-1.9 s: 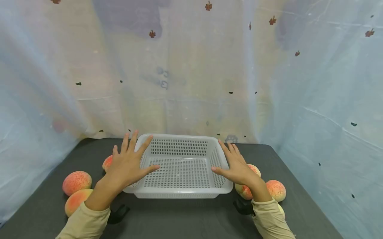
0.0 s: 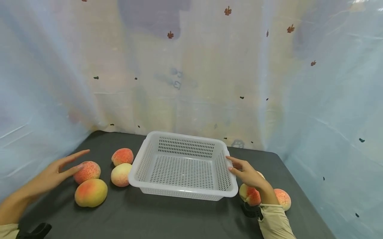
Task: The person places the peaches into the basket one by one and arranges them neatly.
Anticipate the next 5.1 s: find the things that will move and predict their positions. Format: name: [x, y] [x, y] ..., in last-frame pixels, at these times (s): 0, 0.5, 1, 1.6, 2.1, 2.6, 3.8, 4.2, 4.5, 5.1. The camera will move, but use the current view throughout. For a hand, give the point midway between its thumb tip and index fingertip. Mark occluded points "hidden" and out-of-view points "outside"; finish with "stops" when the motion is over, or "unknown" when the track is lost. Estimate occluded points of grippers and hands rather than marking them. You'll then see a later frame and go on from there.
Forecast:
speckled red peach: [87, 173] [87, 173] [87, 173] [88, 172] [87, 171] [82, 162] [106, 143] [118, 142] [127, 140] [138, 135]
left hand: [81, 159] [82, 163] [82, 167] [83, 166] [83, 165] [76, 157] [99, 138] [113, 137] [122, 134] [134, 130]

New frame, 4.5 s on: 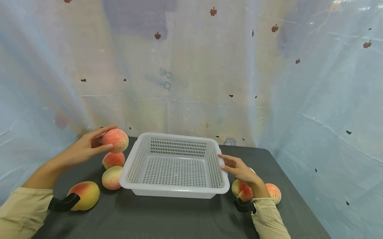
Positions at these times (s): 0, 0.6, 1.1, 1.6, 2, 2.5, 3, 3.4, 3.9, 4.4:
speckled red peach: [116, 141] [128, 135] [140, 133] [150, 130] [156, 136] [160, 140] [161, 150] [160, 152] [158, 154] [156, 158]
left hand: [111, 136] [124, 131] [136, 129] [148, 126] [155, 131] [160, 137] [160, 147] [160, 150] [158, 151] [155, 145]

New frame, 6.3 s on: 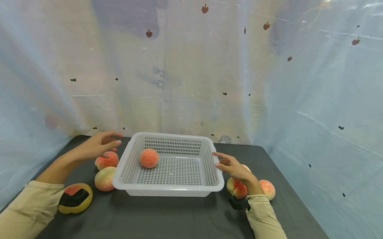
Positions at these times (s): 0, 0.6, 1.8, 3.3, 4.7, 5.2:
large yellow peach with red blush: [75, 199] [75, 199] [75, 199] [73, 199] [96, 156] [109, 154]
left hand: [120, 140] [108, 148] [82, 174] [76, 189] [93, 148] [105, 146]

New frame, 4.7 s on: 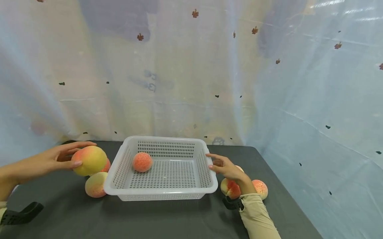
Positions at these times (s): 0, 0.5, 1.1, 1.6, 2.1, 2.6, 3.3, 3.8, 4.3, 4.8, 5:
large yellow peach with red blush: [89, 161] [100, 157] [115, 157] [125, 157] [130, 161] [135, 167] [137, 173] [136, 175] stops
left hand: [84, 153] [96, 151] [112, 151] [122, 152] [128, 157] [134, 163] [137, 170] [137, 174] [137, 175] [136, 173] [137, 171]

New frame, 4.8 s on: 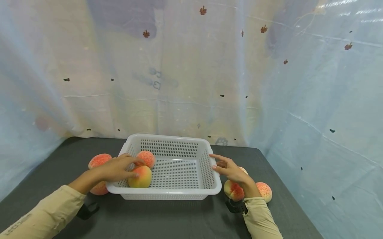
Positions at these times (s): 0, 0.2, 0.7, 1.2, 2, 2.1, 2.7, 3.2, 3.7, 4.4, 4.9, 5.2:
left hand: [139, 172] [140, 169] [131, 161] [115, 155] [97, 153] [96, 152] [94, 153] [98, 155] [98, 158] [99, 159] [97, 158] [94, 156]

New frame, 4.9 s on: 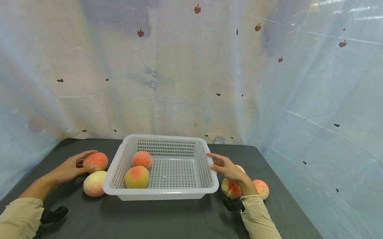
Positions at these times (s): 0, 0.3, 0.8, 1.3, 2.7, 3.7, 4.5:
red and pale green peach: [95, 163] [92, 160] [89, 155] [92, 151] [108, 144] [126, 150] [140, 158]
left hand: [92, 160] [89, 157] [86, 152] [89, 146] [104, 141] [124, 148] [139, 155]

